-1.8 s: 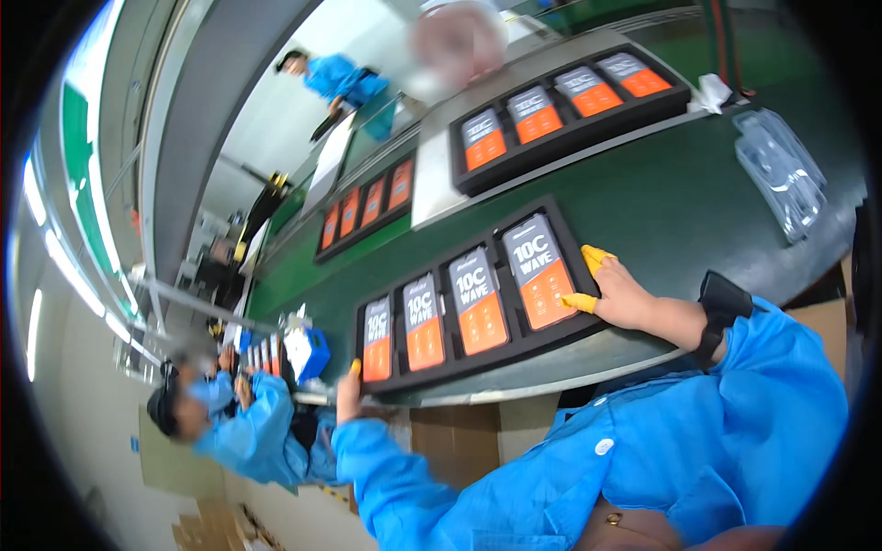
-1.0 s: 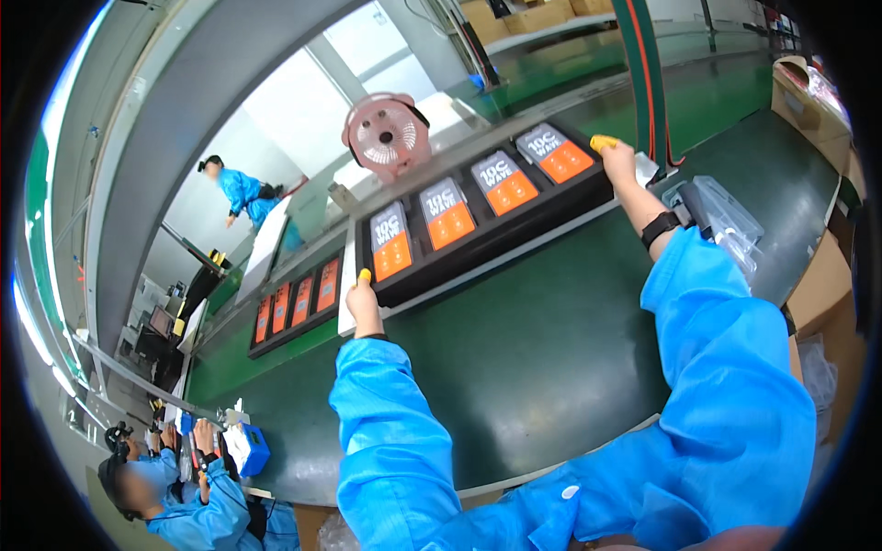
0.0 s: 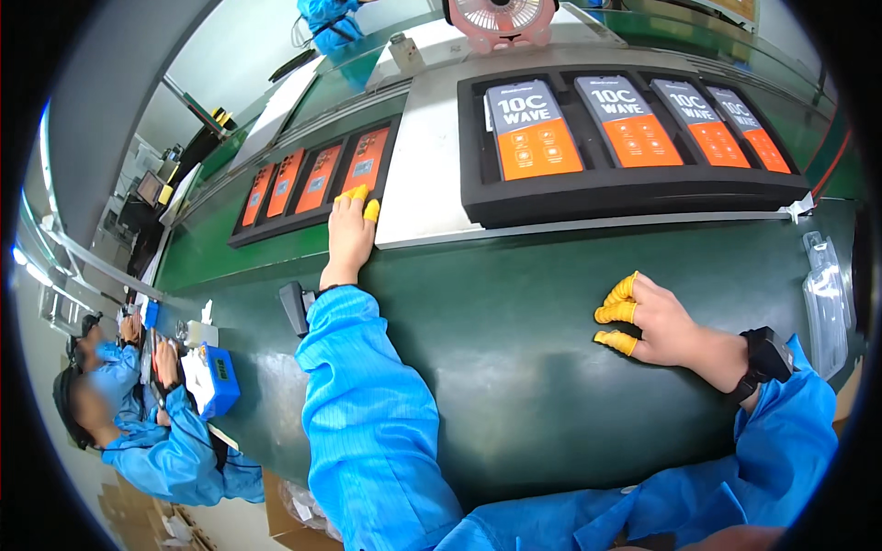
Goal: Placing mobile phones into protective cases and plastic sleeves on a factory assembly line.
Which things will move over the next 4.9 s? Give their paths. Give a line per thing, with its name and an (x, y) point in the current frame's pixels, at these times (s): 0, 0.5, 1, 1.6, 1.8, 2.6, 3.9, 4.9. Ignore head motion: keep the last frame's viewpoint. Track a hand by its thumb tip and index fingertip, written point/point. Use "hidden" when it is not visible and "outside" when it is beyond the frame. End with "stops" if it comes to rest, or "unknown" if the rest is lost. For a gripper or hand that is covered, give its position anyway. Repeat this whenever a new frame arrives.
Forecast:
black foam tray of orange phones: (309, 183) (299, 210) (369, 355) (435, 391) (436, 386) (428, 376) stops
orange smartphone: (365, 161) (332, 197) (450, 397) (561, 408) (564, 398) (567, 420) stops
orange smartphone: (318, 178) (299, 205) (372, 373) (472, 441) (476, 431) stops
orange smartphone: (284, 183) (272, 210) (316, 319) (376, 409) (380, 401) (374, 396) stops
clear phone case: hidden hidden hidden hidden hidden (794, 335) (770, 346) (770, 346)
small pile of clear phone cases: (825, 303) (825, 303) (825, 303) (825, 303) (802, 303) (809, 323) (795, 303) (795, 303)
left hand: (375, 204)/(364, 189) (292, 228)/(301, 229) (418, 458)/(410, 459) (568, 479)/(550, 466) (574, 468)/(559, 455) (653, 470)/(646, 468) (645, 462)/(640, 464) (644, 454)/(641, 457)
right hand: (605, 340)/(602, 317) (599, 335)/(599, 318) (588, 296)/(594, 287) (816, 244)/(836, 214) (812, 272)/(818, 267) (802, 369)/(816, 345) unknown

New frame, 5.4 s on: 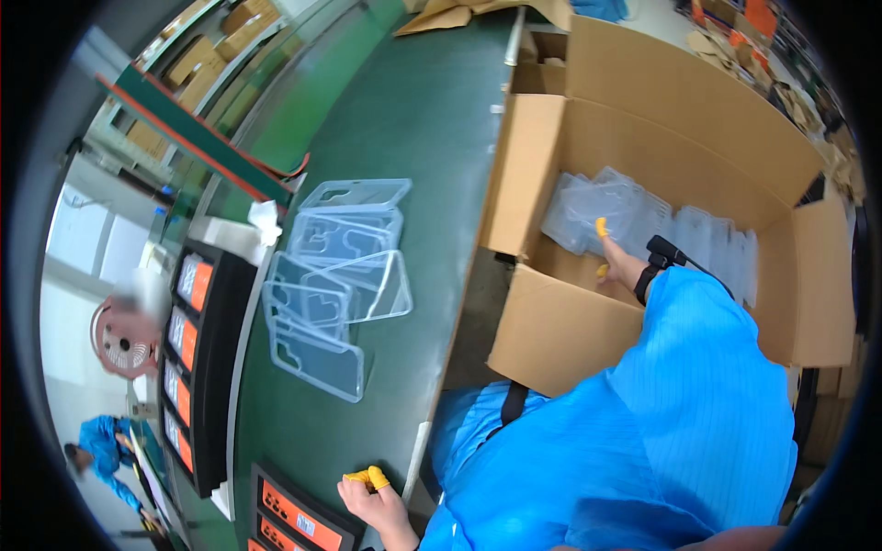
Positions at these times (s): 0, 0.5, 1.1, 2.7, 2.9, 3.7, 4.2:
clear phone case: (316, 360) (316, 360) (316, 360) (316, 360) (316, 360) (316, 360) (309, 412)
stack of clear phone cases: (604, 209) (610, 190) (622, 193) (320, 238) (290, 274) stops
left hand: (373, 478)/(369, 483) (389, 449)/(386, 462) (384, 458)/(380, 469) (396, 458)/(388, 463) (397, 457)/(388, 462) (329, 525)/(322, 529) (332, 539)/(324, 547)
right hand: (591, 268)/(594, 241) (635, 190)/(621, 200) (630, 188)/(620, 196) (371, 210)/(416, 137) (361, 237)/(378, 157) (317, 344)/(289, 320) (341, 419)/(309, 418)

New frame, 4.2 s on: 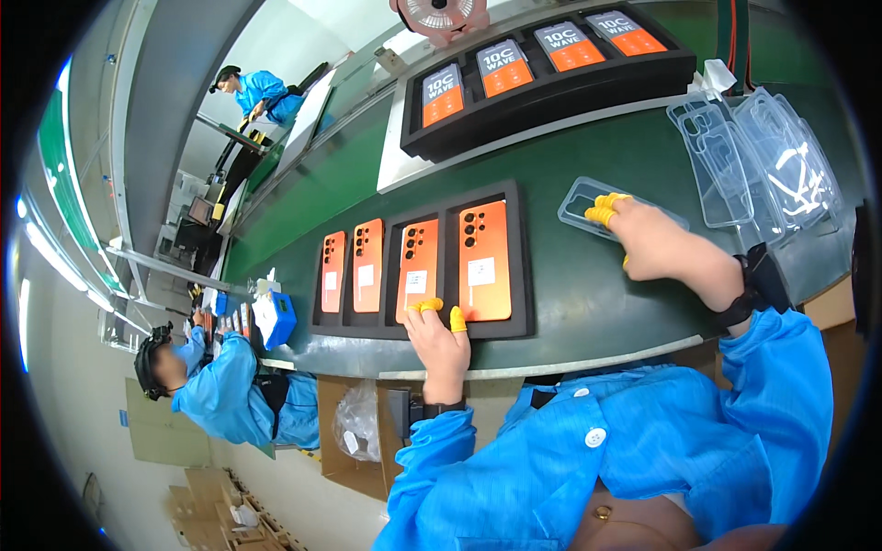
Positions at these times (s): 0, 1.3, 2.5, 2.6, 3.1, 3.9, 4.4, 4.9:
orange smartphone: (484, 262) (482, 225) (587, 264) (586, 260) (578, 256) (562, 231) (468, 245) (488, 241)
clear phone case: (620, 218) (610, 284) (588, 270) (586, 265) (577, 259) (562, 231) (468, 245) (488, 241)
clear phone case: (714, 165) (714, 165) (714, 165) (714, 165) (714, 165) (714, 165) (709, 164) (646, 254)
left hand: (458, 309)/(438, 307) (474, 248)/(478, 237) (568, 313)/(522, 245) (571, 324)/(515, 241) (562, 289)/(542, 273) (579, 296)/(566, 273) (473, 278)/(475, 259) (432, 281)/(408, 282)
right hand: (626, 252)/(603, 219) (592, 240)/(586, 217) (609, 305)/(590, 215) (601, 300)/(592, 209) (598, 286)/(592, 196) (576, 261)/(571, 235) (692, 166)/(720, 131) (657, 277)/(646, 229)

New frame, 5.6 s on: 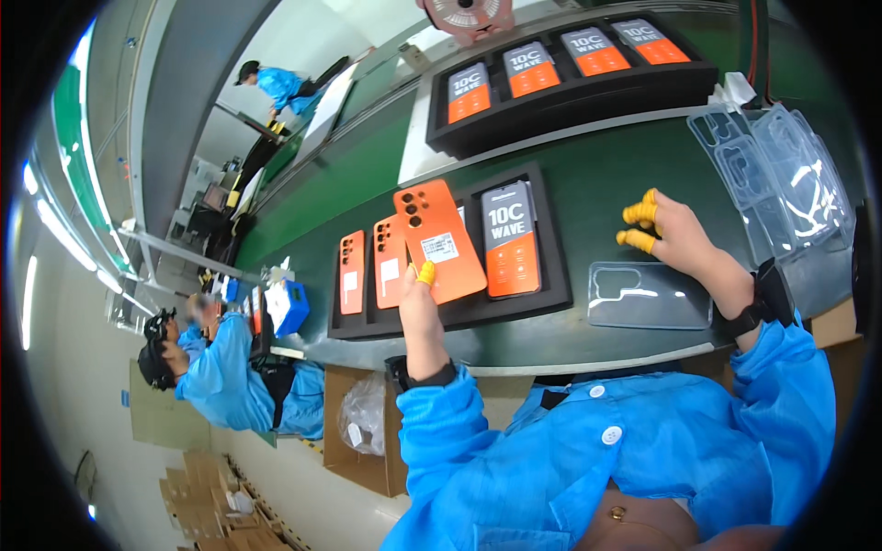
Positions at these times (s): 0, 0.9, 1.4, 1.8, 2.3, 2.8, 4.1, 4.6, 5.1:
orange smartphone: (440, 241) (654, 292) (597, 257) (599, 263) (599, 267) (595, 267) (618, 255) (421, 247) (442, 258)
clear phone case: (648, 296) (656, 292) (587, 259) (587, 266) (594, 270) (592, 268) (617, 255) (421, 247) (442, 258)
clear phone case: (761, 200) (761, 200) (761, 200) (761, 200) (761, 200) (761, 200) (761, 200) (760, 193) (682, 235)
left hand: (430, 266)/(433, 250) (614, 327)/(611, 265) (602, 317)/(543, 252) (591, 298)/(565, 273) (582, 301)/(560, 284) (566, 299)/(548, 295) (605, 311)/(599, 301) (408, 282)/(422, 278) (385, 273)/(367, 284)
right hand: (629, 244)/(631, 222) (665, 332)/(667, 251) (601, 280)/(611, 197) (596, 314)/(617, 203) (601, 295)/(618, 226) (600, 287)/(617, 231) (620, 296)/(620, 249) (739, 217)/(757, 188) (691, 207)/(677, 193)

